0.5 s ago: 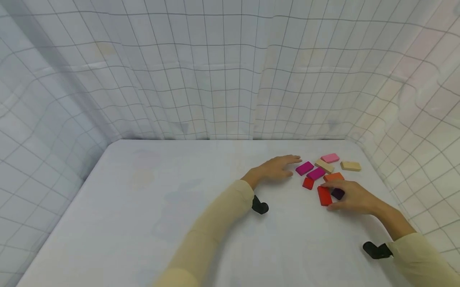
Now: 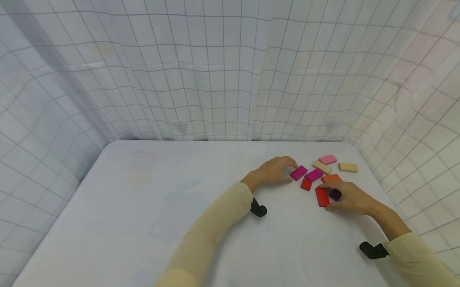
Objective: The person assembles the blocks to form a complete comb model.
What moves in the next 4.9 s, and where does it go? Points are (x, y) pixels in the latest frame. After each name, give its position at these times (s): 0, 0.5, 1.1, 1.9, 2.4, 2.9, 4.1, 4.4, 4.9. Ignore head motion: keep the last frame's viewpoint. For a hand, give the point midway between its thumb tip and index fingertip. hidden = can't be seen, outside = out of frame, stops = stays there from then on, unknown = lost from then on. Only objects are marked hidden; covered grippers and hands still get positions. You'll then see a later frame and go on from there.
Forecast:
magenta rectangular block: (298, 173) (300, 174) (285, 167) (237, 148) stops
red rectangular block: (323, 197) (323, 197) (318, 187) (265, 170) (246, 168) (243, 169) (236, 165) stops
left hand: (287, 174) (291, 174) (277, 167) (229, 148) (226, 152) stops
right hand: (314, 197) (314, 198) (309, 187) (257, 170) (238, 169) (239, 168) (233, 165) (232, 165) (239, 163)

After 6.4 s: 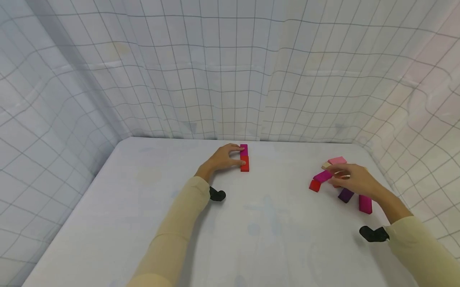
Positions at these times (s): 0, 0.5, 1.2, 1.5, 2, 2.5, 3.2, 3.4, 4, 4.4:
magenta rectangular block: (366, 204) (366, 204) (366, 204) (366, 204) (365, 202) (353, 190) (319, 179) (308, 178) (278, 177) (258, 178)
right hand: (320, 175) (335, 180) (354, 196) (354, 203) (354, 202) (343, 191) (310, 180) (299, 179) (269, 178) (248, 179)

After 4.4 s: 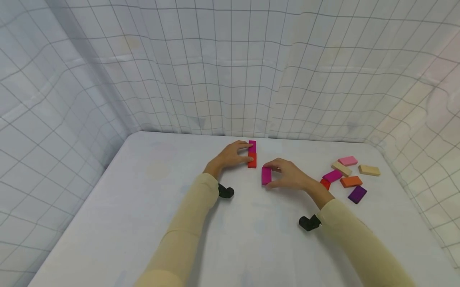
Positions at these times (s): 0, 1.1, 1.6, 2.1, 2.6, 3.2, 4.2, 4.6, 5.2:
magenta rectangular block: (267, 176) (253, 176) stops
small red square block: (325, 184) (325, 184) (325, 184) (325, 184) (325, 184) (325, 184) (325, 186) (316, 181) (283, 181)
right hand: (257, 176) (246, 178) (245, 177) (256, 173) (288, 170) (314, 175) (319, 187) (309, 183) (276, 183)

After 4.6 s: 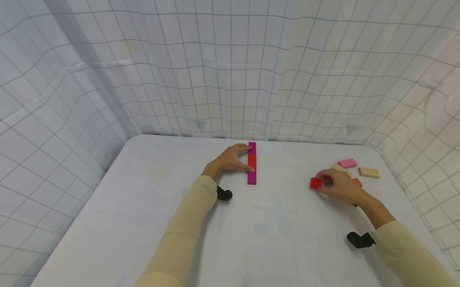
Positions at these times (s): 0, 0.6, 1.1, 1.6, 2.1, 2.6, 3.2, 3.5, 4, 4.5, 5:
small red square block: (316, 183) (283, 183) (261, 189) (256, 191) (252, 191) stops
right hand: (309, 185) (276, 185) (254, 190) (251, 191) (247, 191) (247, 189) (252, 188) (264, 185) (294, 179) (328, 181) (348, 189)

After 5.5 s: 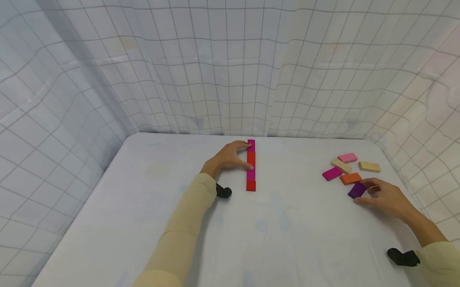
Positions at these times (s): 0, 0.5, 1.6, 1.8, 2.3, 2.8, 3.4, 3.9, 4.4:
dark purple rectangular block: (357, 191) (357, 191) (307, 185) (298, 184) (277, 187) (258, 197) (255, 201) (251, 200) (251, 200)
right hand: (350, 192) (351, 192) (300, 186) (291, 185) (269, 188) (250, 198) (249, 204) stops

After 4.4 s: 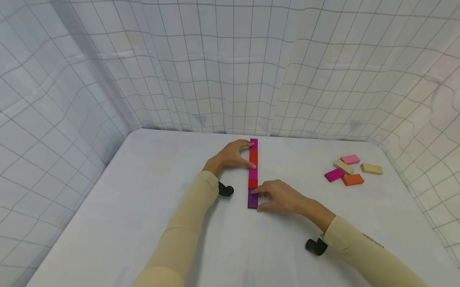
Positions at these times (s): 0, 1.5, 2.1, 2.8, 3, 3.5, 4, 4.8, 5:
magenta rectangular block: (334, 175) (334, 175) (335, 175) (334, 176) (332, 176) (311, 180) (289, 190) (264, 208) (259, 215)
right hand: (248, 202) (317, 171) (330, 174) (327, 176) (324, 175) (304, 181) (281, 190) (255, 209) (251, 215)

